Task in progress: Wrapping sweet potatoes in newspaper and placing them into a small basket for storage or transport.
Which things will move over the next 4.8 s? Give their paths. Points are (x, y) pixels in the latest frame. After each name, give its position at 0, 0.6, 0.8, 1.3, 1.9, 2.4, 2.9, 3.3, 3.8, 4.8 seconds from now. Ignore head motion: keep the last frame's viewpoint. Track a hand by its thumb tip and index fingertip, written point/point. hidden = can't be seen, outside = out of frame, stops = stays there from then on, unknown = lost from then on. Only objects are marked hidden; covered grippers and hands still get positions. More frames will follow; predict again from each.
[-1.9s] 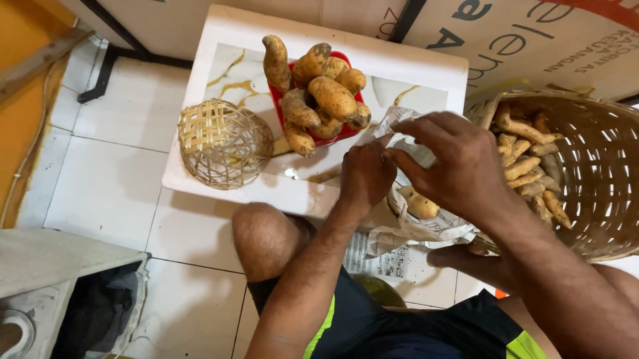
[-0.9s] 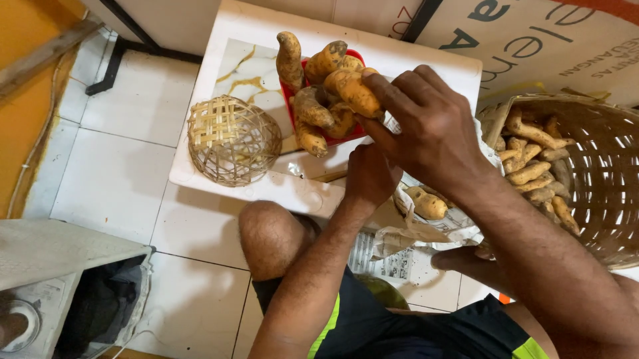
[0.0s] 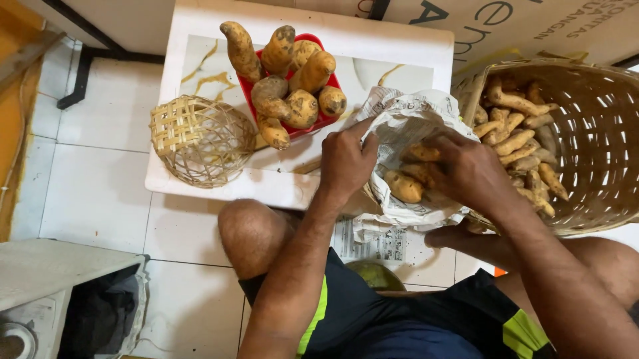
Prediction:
smooth orange sweet potato: (424, 153) (409, 156) (414, 154) (416, 155) (397, 157) stops
long orange sweet potato: (313, 73) (313, 73) (313, 73) (313, 73) (313, 73) (313, 73) (305, 78) (304, 79) (300, 80) hidden
left hand: (373, 138)/(378, 120) (374, 139)/(379, 121) (374, 140)/(378, 122) (383, 146)/(379, 122) (379, 143)/(379, 121) (370, 144)/(370, 122) (369, 143)/(362, 125) (369, 144)/(361, 131) (369, 143)/(363, 140) (345, 150)/(341, 137)
right hand: (436, 170)/(434, 144) (423, 160)/(423, 153) (427, 167)/(432, 156) (430, 165)/(435, 158) (413, 136)/(413, 133) (355, 81)/(348, 56) (327, 89)/(314, 59) (327, 84)/(310, 58) (319, 83)/(303, 59) (270, 115)/(264, 93)

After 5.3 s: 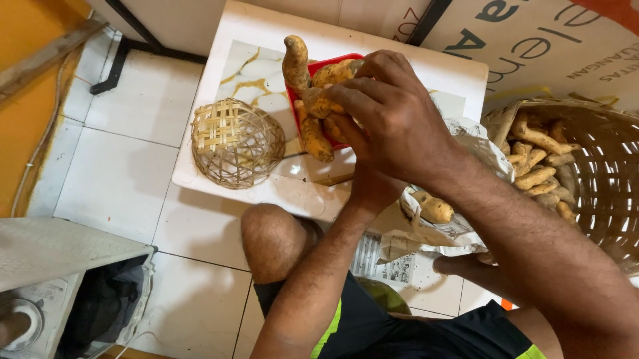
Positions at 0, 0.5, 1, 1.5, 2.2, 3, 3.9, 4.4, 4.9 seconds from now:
dirt-covered greyish sweet potato: (321, 102) (364, 85) (466, 164) (440, 181) (430, 185) (442, 190) stops
long dark-tipped sweet potato: (334, 74) (334, 74) (334, 74) (334, 74) (334, 74) (334, 74) (343, 66) (475, 139) (481, 152)
left hand: (397, 162)/(392, 138) (403, 160)/(397, 128) (403, 157)/(398, 122) (407, 156)/(405, 123) (404, 153)/(399, 122) (403, 158)/(397, 136) (403, 155)/(399, 134) (405, 155)/(401, 123) (402, 154)/(403, 126)
right hand: (338, 112)/(330, 95) (387, 97)/(391, 74) (481, 166)/(490, 142) (455, 193)/(454, 179) (451, 192)/(449, 189) (370, 92)/(364, 46) (375, 76)/(365, 58) (514, 130)/(524, 108) (504, 151)/(509, 131)

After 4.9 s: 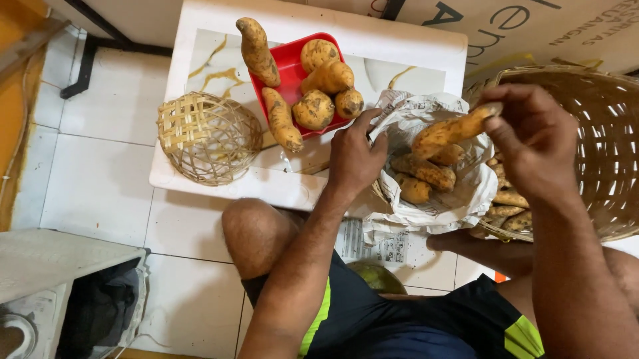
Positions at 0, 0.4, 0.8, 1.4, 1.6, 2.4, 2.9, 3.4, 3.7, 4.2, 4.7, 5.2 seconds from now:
long dark-tipped sweet potato: (454, 130) (468, 157) (419, 166) (402, 182) hidden hidden hidden hidden (402, 188) stops
long orange sweet potato: (329, 78) (329, 78) (329, 78) (329, 78) (329, 78) (329, 78) (329, 78) (329, 78) (329, 78) (328, 82) (318, 76) (361, 44)
left hand: (379, 138)/(377, 109) (379, 141)/(378, 111) (382, 139)/(380, 113) (383, 139)/(384, 116) (383, 138)/(384, 116) (379, 136)/(382, 121) (378, 135)/(381, 122) (380, 138)/(382, 124) (381, 138)/(383, 124) (380, 138)/(376, 138) (383, 139)/(370, 143) (376, 140)/(376, 127)
right hand: (477, 126)/(480, 105) (458, 103)/(441, 101) (437, 190)/(416, 149) (394, 178)/(403, 178) (400, 189)/(407, 188) (402, 196)/(409, 191) (403, 200)/(407, 192) (403, 192)/(405, 189) (400, 179)/(398, 175) (345, 99)/(341, 63) (336, 89)/(323, 60) (383, 62)/(382, 14)

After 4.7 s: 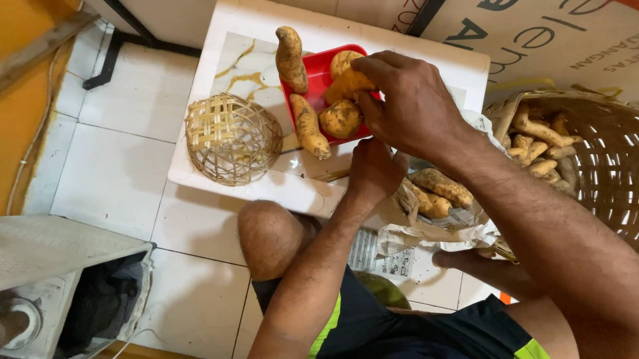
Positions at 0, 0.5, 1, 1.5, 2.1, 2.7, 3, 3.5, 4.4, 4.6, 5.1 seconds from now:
long orange sweet potato: (348, 83) (399, 55) (493, 130) (438, 155) (416, 181) (407, 179) (434, 153) (452, 156) (433, 153) stops
left hand: (406, 149)/(391, 153) (400, 150)/(400, 137) (403, 150)/(402, 129) (410, 146)/(410, 138) (411, 143)/(411, 139) (403, 141)/(404, 140) (408, 142)/(409, 139) (407, 144)/(403, 133) stops
right hand: (368, 98)/(359, 68) (425, 74)/(431, 28) (527, 120)/(535, 92) (453, 161)/(450, 140) (425, 189)/(412, 178) (416, 190)/(409, 180) (451, 172)/(450, 150) (465, 164)/(457, 138) (455, 159)/(448, 152) (455, 155)/(453, 151) (462, 155)/(456, 154)

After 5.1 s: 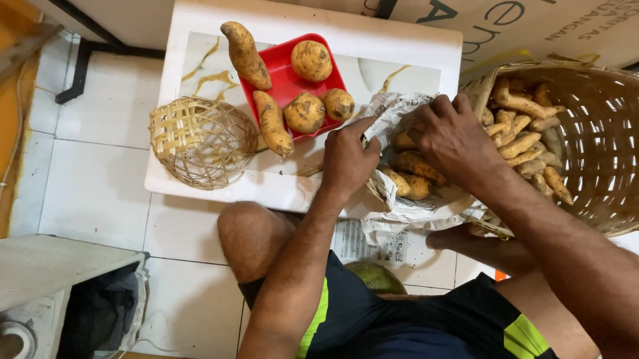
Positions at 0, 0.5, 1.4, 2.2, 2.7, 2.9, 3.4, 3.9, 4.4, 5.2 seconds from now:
long orange sweet potato: (405, 141) (409, 138) (415, 132) (408, 136) (407, 133) (426, 119) stops
left hand: (373, 142)/(378, 122) (375, 143)/(382, 123) (371, 144)/(375, 124) (382, 158)/(370, 119) (377, 152)/(368, 125) (378, 152)/(368, 123) (376, 158)/(369, 115) (370, 151)/(367, 119) (368, 144)/(364, 120) (367, 140)/(365, 136)
right hand: (437, 138)/(432, 137) (432, 147)/(416, 139) (413, 146)/(419, 121) (410, 138)/(425, 102) (398, 138)/(427, 79) (393, 143)/(402, 138) (399, 169)/(390, 166) (401, 162)/(392, 159) (350, 72)/(341, 53) (273, 131)/(261, 101)

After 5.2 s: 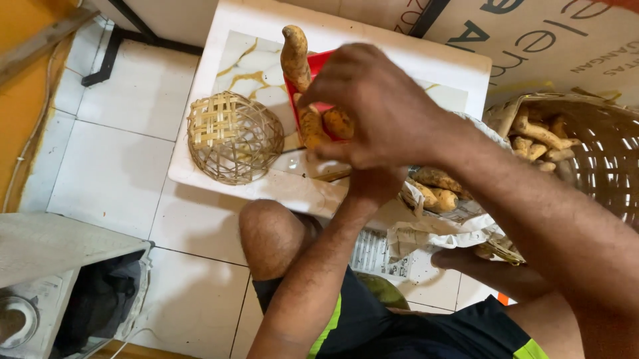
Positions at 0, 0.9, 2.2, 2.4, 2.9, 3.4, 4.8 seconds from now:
slender bent sweet potato: (312, 128) (314, 118) (496, 143) (456, 153) (427, 152) (427, 142) (419, 141)
left hand: (398, 151)/(395, 147) (365, 165)/(363, 158) (399, 151)/(398, 132) (398, 151)/(397, 132) (406, 151)/(408, 131) (404, 154)/(408, 131) (401, 154)/(402, 130)
right hand: (319, 132)/(312, 102) (335, 149)/(310, 131) (511, 149)/(542, 114) (474, 151)/(482, 135) (439, 156)/(434, 140) (436, 146)/(445, 129) (423, 138)/(443, 126)

